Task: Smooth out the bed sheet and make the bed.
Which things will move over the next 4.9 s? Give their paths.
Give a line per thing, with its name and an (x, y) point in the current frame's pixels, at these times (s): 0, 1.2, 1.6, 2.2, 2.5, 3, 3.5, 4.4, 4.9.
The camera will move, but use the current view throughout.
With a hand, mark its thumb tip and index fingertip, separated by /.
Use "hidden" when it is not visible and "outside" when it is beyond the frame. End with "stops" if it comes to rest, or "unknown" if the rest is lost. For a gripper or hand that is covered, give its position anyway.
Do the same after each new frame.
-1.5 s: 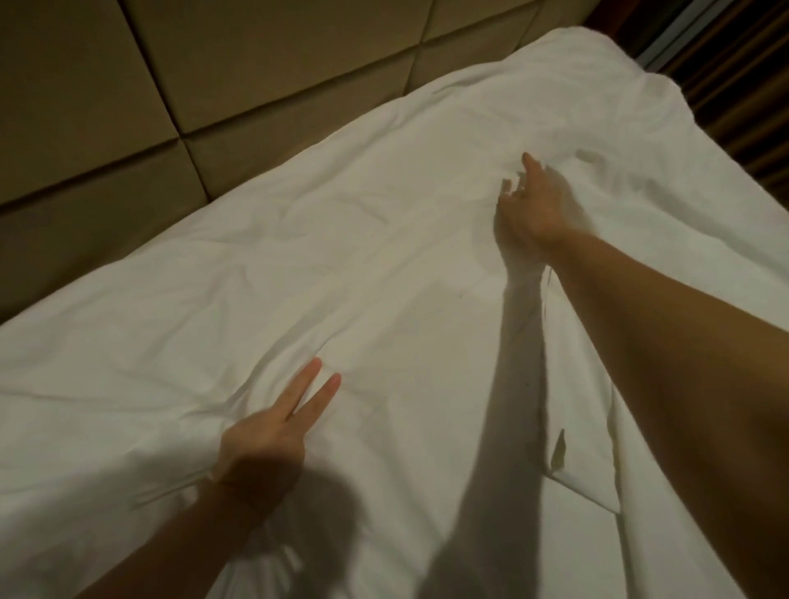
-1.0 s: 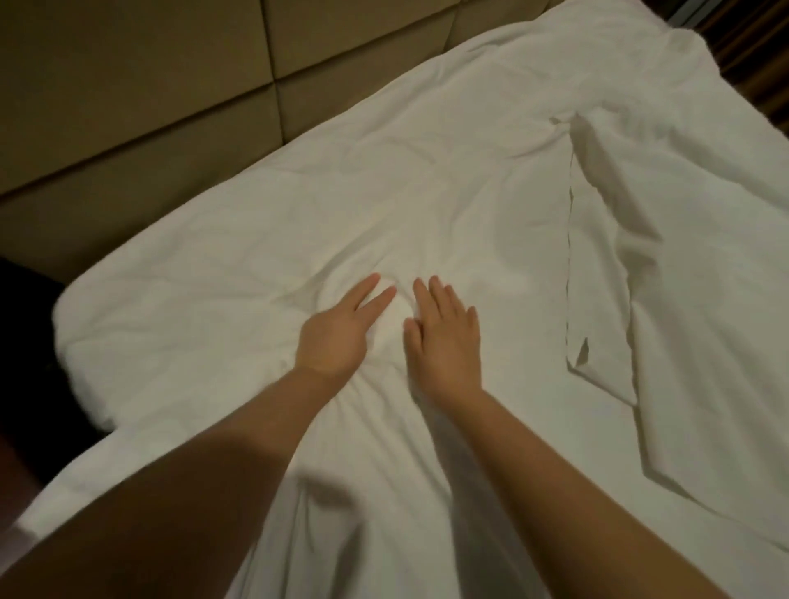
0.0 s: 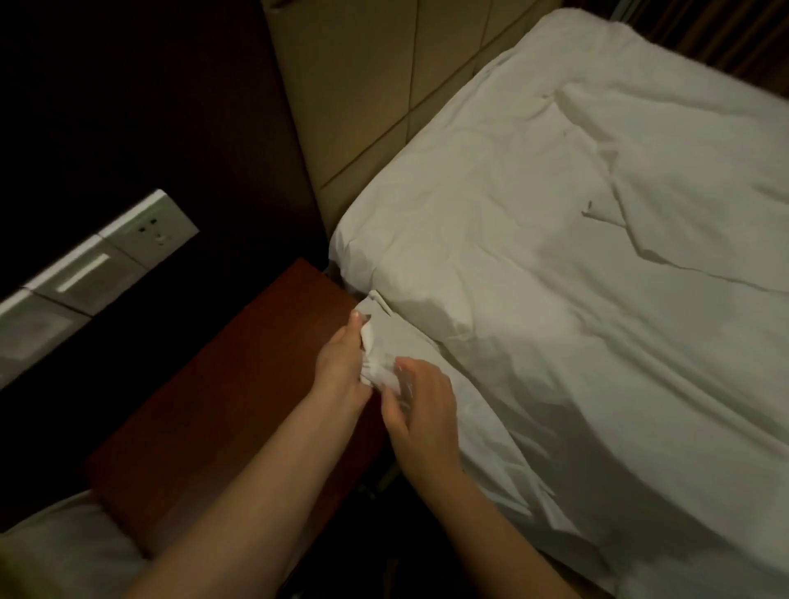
white bed sheet: (604, 309) outside hidden hidden hidden outside outside outside outside
left hand: (362, 313)/(377, 325) (466, 473)/(476, 543) (690, 556)/outside (736, 568)/outside (718, 535)/outside (706, 503)/(764, 573) (651, 477)/(696, 537) (673, 461)/(707, 520) (672, 437)/(719, 496)
right hand: (384, 386)/(390, 363) outside outside outside outside outside (557, 577)/(557, 598) (569, 574)/outside (601, 566)/(555, 552)

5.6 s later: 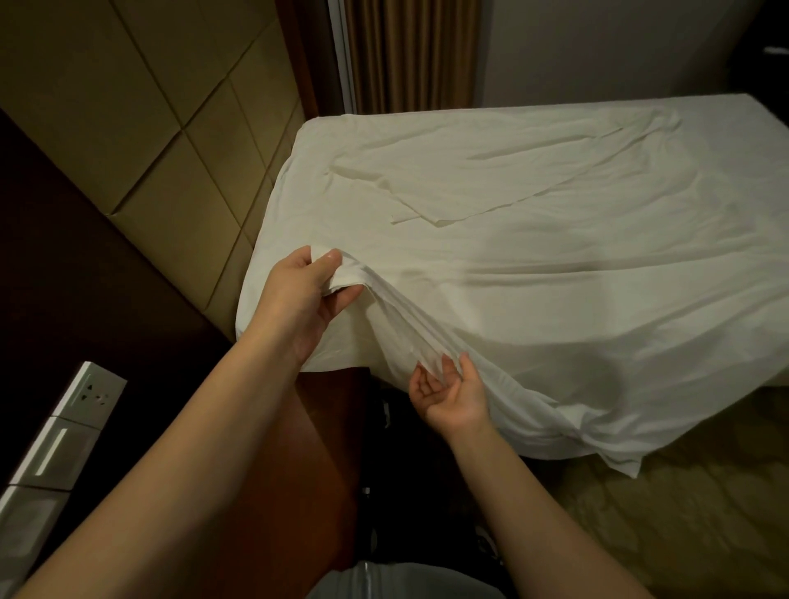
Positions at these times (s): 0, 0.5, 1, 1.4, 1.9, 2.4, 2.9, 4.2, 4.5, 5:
white bed sheet: (530, 278) (526, 287) (520, 311) (511, 312) (506, 313) (531, 305) (557, 301) (558, 302) (569, 297) (575, 302)
left hand: (341, 251)/(348, 252) (300, 271)/(311, 272) (271, 374)/(275, 377) (269, 411)/(269, 425) (276, 420)/(278, 445) (287, 406)/(293, 432) (284, 394)/(293, 412) (291, 373)/(271, 334) (413, 397)/(430, 374) (450, 406)/(476, 392)
right hand: (451, 346)/(434, 354) (462, 365)/(456, 367) (492, 387)/(489, 386) (489, 368)/(483, 372) (514, 351)/(508, 358) (522, 347)/(527, 364) (523, 352)/(531, 368) (506, 356)/(524, 374) (486, 366)/(506, 390) (487, 381)/(498, 409)

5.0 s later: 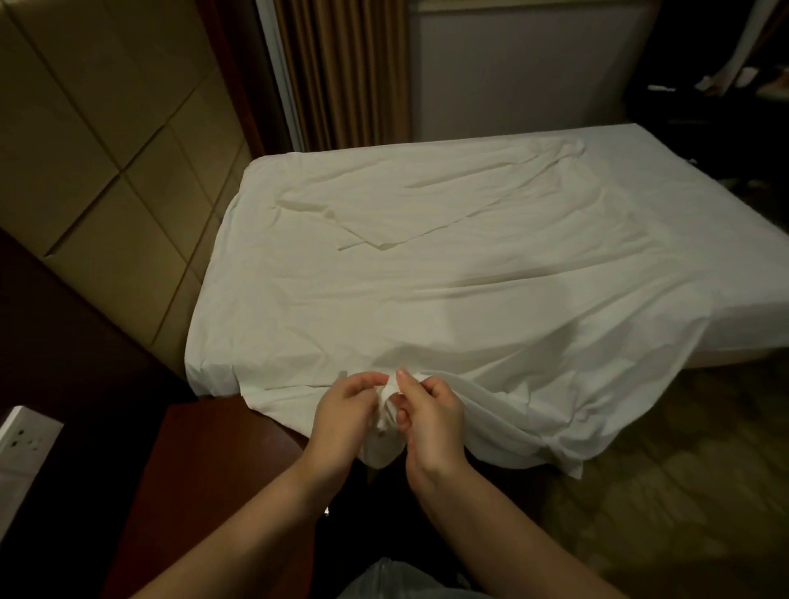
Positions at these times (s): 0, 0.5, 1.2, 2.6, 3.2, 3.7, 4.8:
white bed sheet: (462, 296) (484, 300) (493, 302) (482, 282) (467, 278) (448, 284) (548, 272)
left hand: (369, 397)/(391, 383) (410, 396)/(410, 407) (424, 390)/(427, 407) (362, 332)/(368, 350) (344, 326)/(349, 350) (330, 338)/(348, 333) (410, 363)/(384, 332)
right hand: (398, 371)/(407, 392) (409, 391)/(414, 411) (458, 387)/(453, 392) (456, 363)/(461, 373) (468, 348)/(473, 354) (472, 352)/(476, 355) (498, 337)/(511, 342)

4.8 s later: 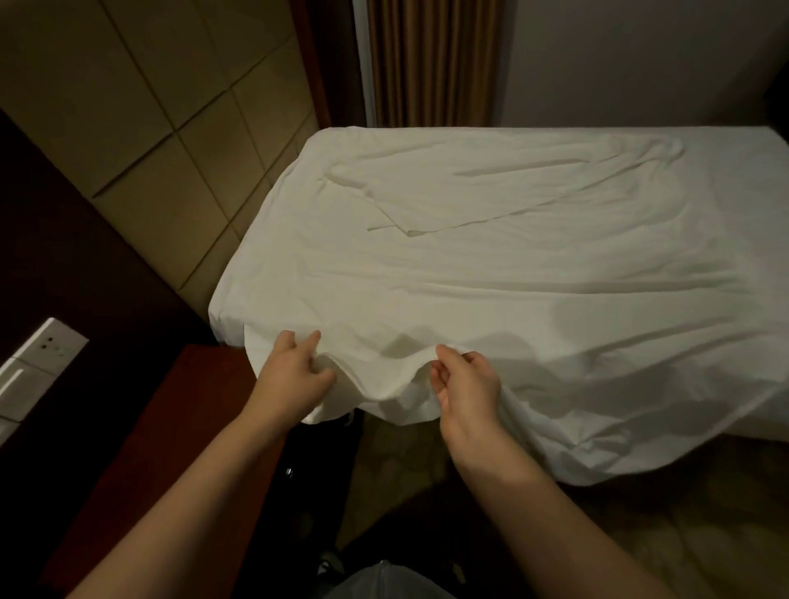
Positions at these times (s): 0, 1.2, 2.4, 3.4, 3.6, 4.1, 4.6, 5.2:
white bed sheet: (505, 290) (457, 304) (444, 307) (443, 291) (442, 291) (435, 294) (432, 291) (425, 290)
left hand: (328, 356)/(319, 320) (407, 352)/(392, 373) (382, 353)/(381, 370) (361, 297)/(352, 325) (356, 299)/(349, 326) (345, 305)/(331, 331) (322, 310)/(312, 334) (330, 302)/(326, 325)
right hand: (435, 350)/(442, 358) (455, 380)/(443, 379) (502, 426)/(497, 423) (505, 380)/(506, 386) (477, 385)/(483, 395) (481, 379)/(478, 392) (463, 379)/(470, 391) (502, 398)/(502, 406)

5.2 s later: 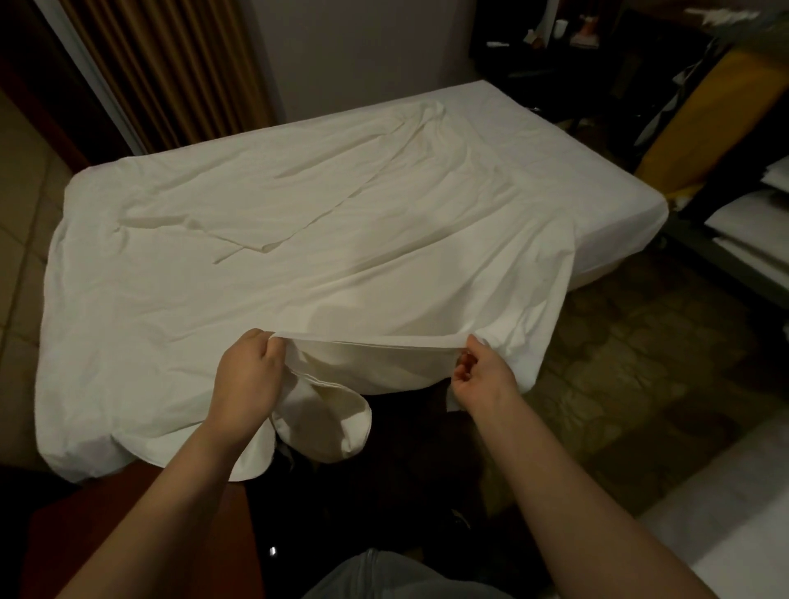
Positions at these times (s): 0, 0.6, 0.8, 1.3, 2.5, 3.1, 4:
white bed sheet: (357, 278) (432, 248) (451, 241) (467, 233) (441, 248) (421, 260) (437, 247)
left hand: (269, 335)/(275, 361) (307, 327)/(316, 351) (326, 331)/(332, 355) (338, 325)/(349, 344) (478, 287)/(457, 310) (431, 286)/(440, 314) (432, 272)/(450, 297)
right hand: (459, 338)/(465, 343) (480, 305)/(489, 308) (488, 299)/(494, 298) (497, 289)/(506, 280) (477, 298)/(459, 304) (478, 297)/(473, 300) (509, 303)/(513, 306)

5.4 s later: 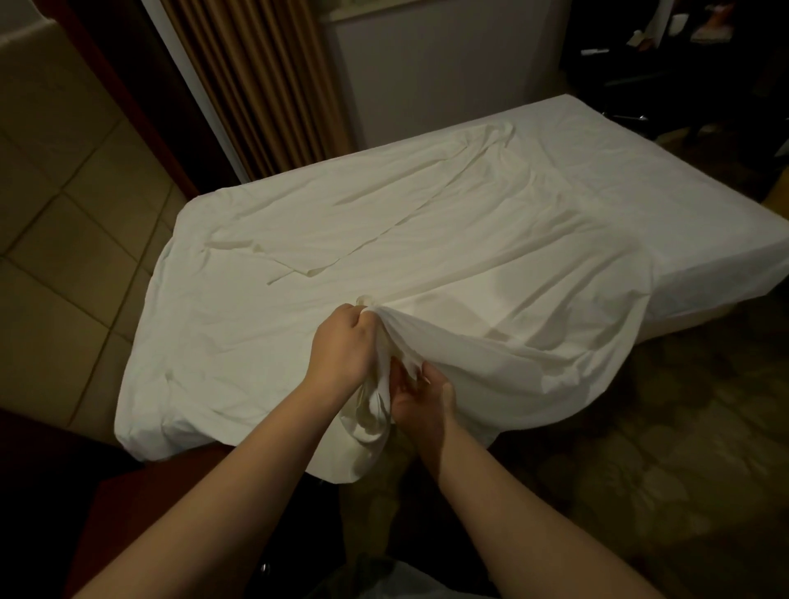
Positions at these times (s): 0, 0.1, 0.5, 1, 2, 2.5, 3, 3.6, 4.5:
white bed sheet: (419, 290) (414, 293) (394, 304) (387, 305) (380, 300) (370, 307) (373, 302) (407, 307) (456, 294)
left hand: (362, 309)/(363, 335) (357, 308)/(358, 332) (335, 309)/(343, 332) (345, 305)/(356, 330) (323, 299)/(330, 312) (321, 304)/(335, 321) (332, 346)/(340, 331) (457, 339)/(450, 374) (453, 323)/(453, 364)
right hand: (409, 362)/(391, 354) (410, 356)/(393, 346) (427, 371)/(427, 378) (405, 387)/(398, 385) (415, 360)/(419, 372) (479, 330)/(478, 331) (500, 302)/(493, 309) (470, 330)/(473, 336) (508, 332)/(507, 333)

